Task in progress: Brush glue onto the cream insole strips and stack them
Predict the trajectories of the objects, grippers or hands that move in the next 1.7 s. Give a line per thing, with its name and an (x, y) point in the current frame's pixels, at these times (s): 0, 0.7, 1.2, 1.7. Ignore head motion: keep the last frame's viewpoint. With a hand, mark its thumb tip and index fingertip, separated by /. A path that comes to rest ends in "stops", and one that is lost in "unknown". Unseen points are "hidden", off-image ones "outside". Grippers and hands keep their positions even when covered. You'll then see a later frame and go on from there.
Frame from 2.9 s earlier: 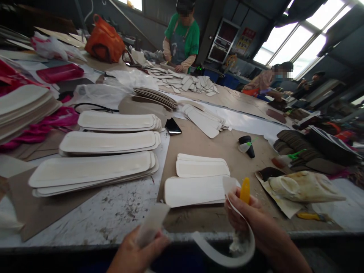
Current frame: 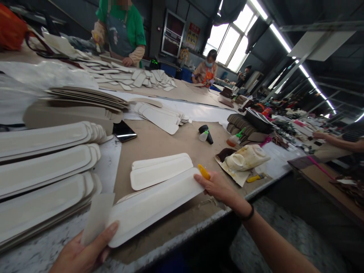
yellow-handled glue brush: (206, 175) (207, 201) (211, 200) (205, 195)
cream insole strip: (158, 204) (152, 212) (153, 210) (150, 206)
bunch of thin translucent strips: (98, 220) (75, 248) (77, 234) (78, 224)
thin translucent lining strip: (158, 205) (157, 211) (153, 211) (150, 207)
left hand: (122, 219)/(101, 255) (107, 224)/(101, 247) unknown
right hand: (195, 175)/(200, 183) (194, 188)/(202, 196) (193, 193)/(199, 200) (194, 189)/(197, 198)

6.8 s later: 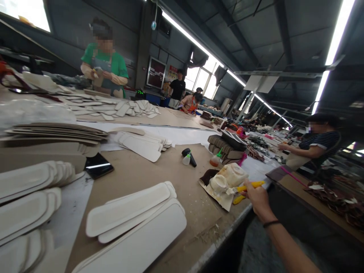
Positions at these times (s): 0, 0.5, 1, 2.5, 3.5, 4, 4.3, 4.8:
yellow-handled glue brush: (246, 187) (167, 222) (133, 255) (189, 222) hidden hidden outside (164, 235)
right hand: (243, 176)/(241, 181) (173, 205)/(175, 213) (123, 247)/(135, 246) (180, 219)/(178, 221) unknown

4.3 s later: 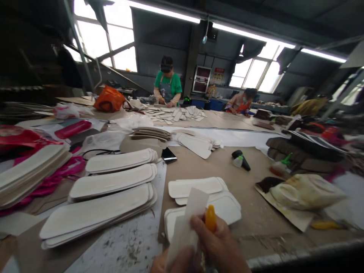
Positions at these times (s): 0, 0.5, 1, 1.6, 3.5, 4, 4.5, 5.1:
yellow-handled glue brush: (210, 226) (228, 208) (191, 213) (188, 214) (244, 201) (250, 222) (240, 181) (202, 208)
cream insole strip: (204, 218) (204, 218) (204, 218) (204, 218) (197, 228) (203, 226) (197, 185) (192, 189)
bunch of thin translucent strips: hidden (145, 245) (157, 226) (160, 221) hidden (152, 225) (152, 204) (158, 223)
thin translucent lining strip: (191, 220) (251, 262) (227, 239) (223, 239) (196, 232) (204, 229) (197, 186) (192, 189)
right hand: (191, 215)/(192, 229) (211, 211)/(219, 222) (189, 226)/(198, 226) (186, 225)/(191, 225) (236, 201)/(240, 208) (233, 209)/(242, 222) (225, 172)/(233, 181) (202, 193)/(199, 203)

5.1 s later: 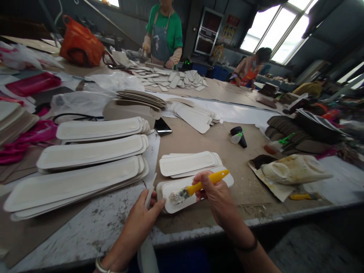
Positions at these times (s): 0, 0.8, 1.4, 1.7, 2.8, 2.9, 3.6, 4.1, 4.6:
yellow-handled glue brush: (199, 187) (209, 202) (194, 204) (203, 199) (208, 201) (207, 201) (222, 201) (187, 184) (181, 184)
bunch of thin translucent strips: (150, 196) (149, 197) (171, 215) (175, 213) (177, 217) (174, 217) (182, 233) (142, 211) (154, 198)
thin translucent lining strip: hidden hidden hidden hidden (184, 203) (183, 203) (194, 208) (210, 205) (202, 200)
left hand: (167, 196)/(159, 197) (168, 198)/(158, 197) (184, 211)/(190, 237) (185, 216)/(186, 227) (184, 212)/(191, 227) (181, 212)/(190, 224) (185, 228)/(194, 237) (163, 198)/(156, 206) (168, 193)/(157, 192)
right hand: (201, 172)/(196, 180) (207, 195)/(201, 193) (174, 202)/(178, 215) (187, 191)/(192, 207) (191, 196)/(193, 206) (191, 198)/(191, 208) (211, 191)/(214, 195) (183, 196)/(193, 201) (178, 192)/(184, 194)

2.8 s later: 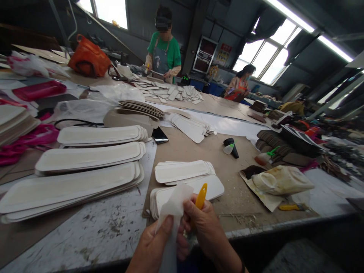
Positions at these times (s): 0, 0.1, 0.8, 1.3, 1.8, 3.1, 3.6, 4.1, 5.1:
yellow-handled glue brush: (198, 205) (198, 205) (211, 204) (181, 190) (175, 191) (209, 179) (213, 174) (229, 178) (234, 203)
cream insole strip: (191, 195) (191, 195) (191, 195) (191, 195) (191, 195) (191, 195) (191, 195) (191, 195) (177, 205)
bunch of thin translucent strips: (169, 220) (167, 220) (173, 236) (136, 215) (148, 204) hidden hidden (150, 202) hidden
thin translucent lining strip: (176, 209) (176, 209) (186, 213) (202, 211) (194, 208) (185, 200) (184, 201) (185, 199) (176, 206)
left hand: (176, 214)/(182, 231) (174, 214)/(182, 229) (176, 230)/(184, 242) (157, 202)/(149, 212) (162, 199)/(150, 198) unknown
right hand: (184, 199)/(185, 210) (183, 200)/(183, 213) (201, 194)/(205, 199) (176, 201)/(186, 206) (171, 198)/(177, 201) (217, 178)/(215, 179) (217, 176)/(218, 174) (223, 178)/(223, 183) (217, 193)/(221, 200)

